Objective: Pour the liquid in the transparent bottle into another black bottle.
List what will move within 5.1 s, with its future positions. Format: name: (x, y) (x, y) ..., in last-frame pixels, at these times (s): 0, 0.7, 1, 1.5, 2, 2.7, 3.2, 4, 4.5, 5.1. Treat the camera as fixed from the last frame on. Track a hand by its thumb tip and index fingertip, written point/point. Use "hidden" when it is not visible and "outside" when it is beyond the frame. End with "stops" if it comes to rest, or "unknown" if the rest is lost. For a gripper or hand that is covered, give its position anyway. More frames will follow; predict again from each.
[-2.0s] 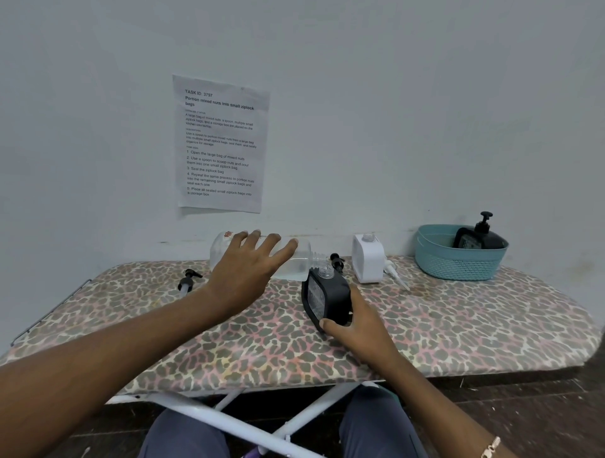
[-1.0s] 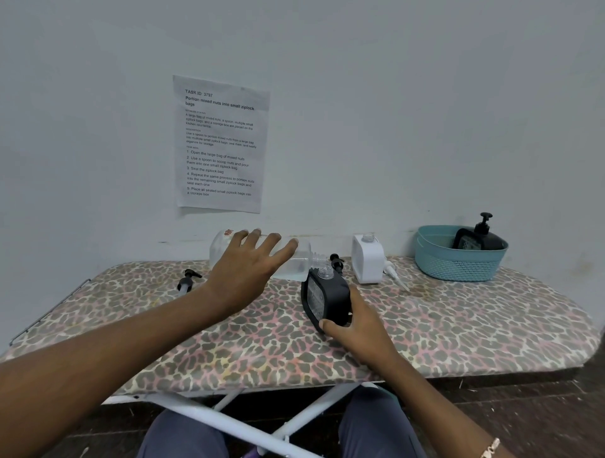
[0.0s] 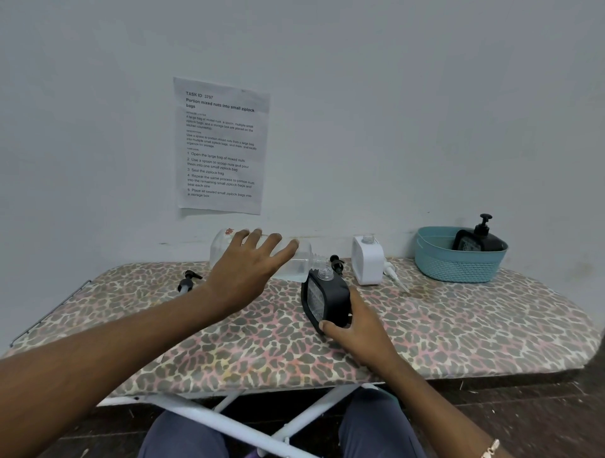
transparent plastic bottle: (268, 256) (268, 256) (268, 256) (268, 256) (267, 257) (266, 265) (257, 272) (236, 284) stops
left hand: (248, 277)/(283, 245) (248, 275)/(284, 244) (247, 274)/(284, 243) (246, 275)/(284, 243) (245, 275)/(283, 245) (250, 288)/(280, 251) (268, 289)/(270, 244) (253, 285)/(229, 257) (242, 278)/(194, 247) (306, 304)/(281, 271)
right hand: (323, 321)/(332, 285) (322, 322)/(332, 285) (323, 322)/(332, 284) (323, 322)/(333, 284) (322, 322)/(333, 286) (323, 322)/(334, 284) (323, 322)/(333, 285) (322, 322)/(333, 287) (320, 323)/(332, 286) (303, 326)/(321, 289)

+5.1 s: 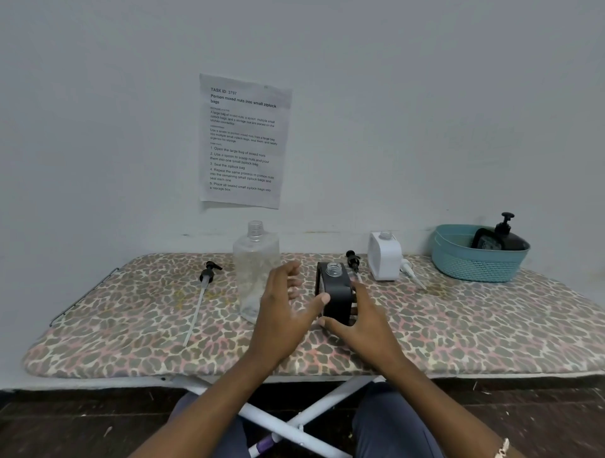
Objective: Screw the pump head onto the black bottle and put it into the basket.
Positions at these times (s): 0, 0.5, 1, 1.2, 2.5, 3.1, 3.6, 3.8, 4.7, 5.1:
black square dispenser bottle: (335, 293) (327, 294) (323, 294) (319, 294) (319, 294) (320, 295) (321, 298) stops
black pump head with short tube: (354, 261) (354, 261) (354, 261) (354, 261) (331, 206) (329, 230) (328, 265) stops
left hand: (326, 295)/(302, 263) (341, 313)/(312, 273) (341, 319)/(318, 276) (329, 321)/(314, 280) (324, 315)/(310, 288) (325, 315)/(312, 287) (325, 316)/(314, 290) stops
right hand: (321, 317)/(340, 282) (346, 317)/(336, 287) (357, 319)/(336, 291) (360, 295)/(345, 276) (332, 210)/(331, 212) (333, 236)/(327, 228) (328, 275)/(326, 264) (325, 277)/(334, 270) (332, 279)/(322, 260) (316, 277)/(328, 262)

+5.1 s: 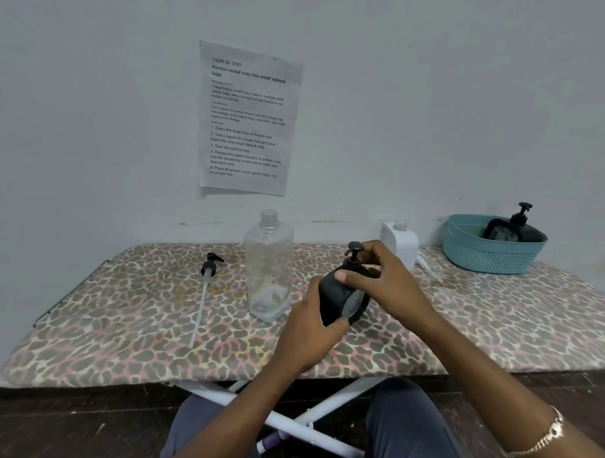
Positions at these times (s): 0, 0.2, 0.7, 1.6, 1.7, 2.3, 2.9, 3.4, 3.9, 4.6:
right hand: (337, 272)/(349, 255) (357, 277)/(348, 257) (356, 275)/(344, 255) (347, 271)/(351, 257) (351, 267)/(351, 248) (352, 269)/(349, 251) (351, 272)/(355, 251) stops

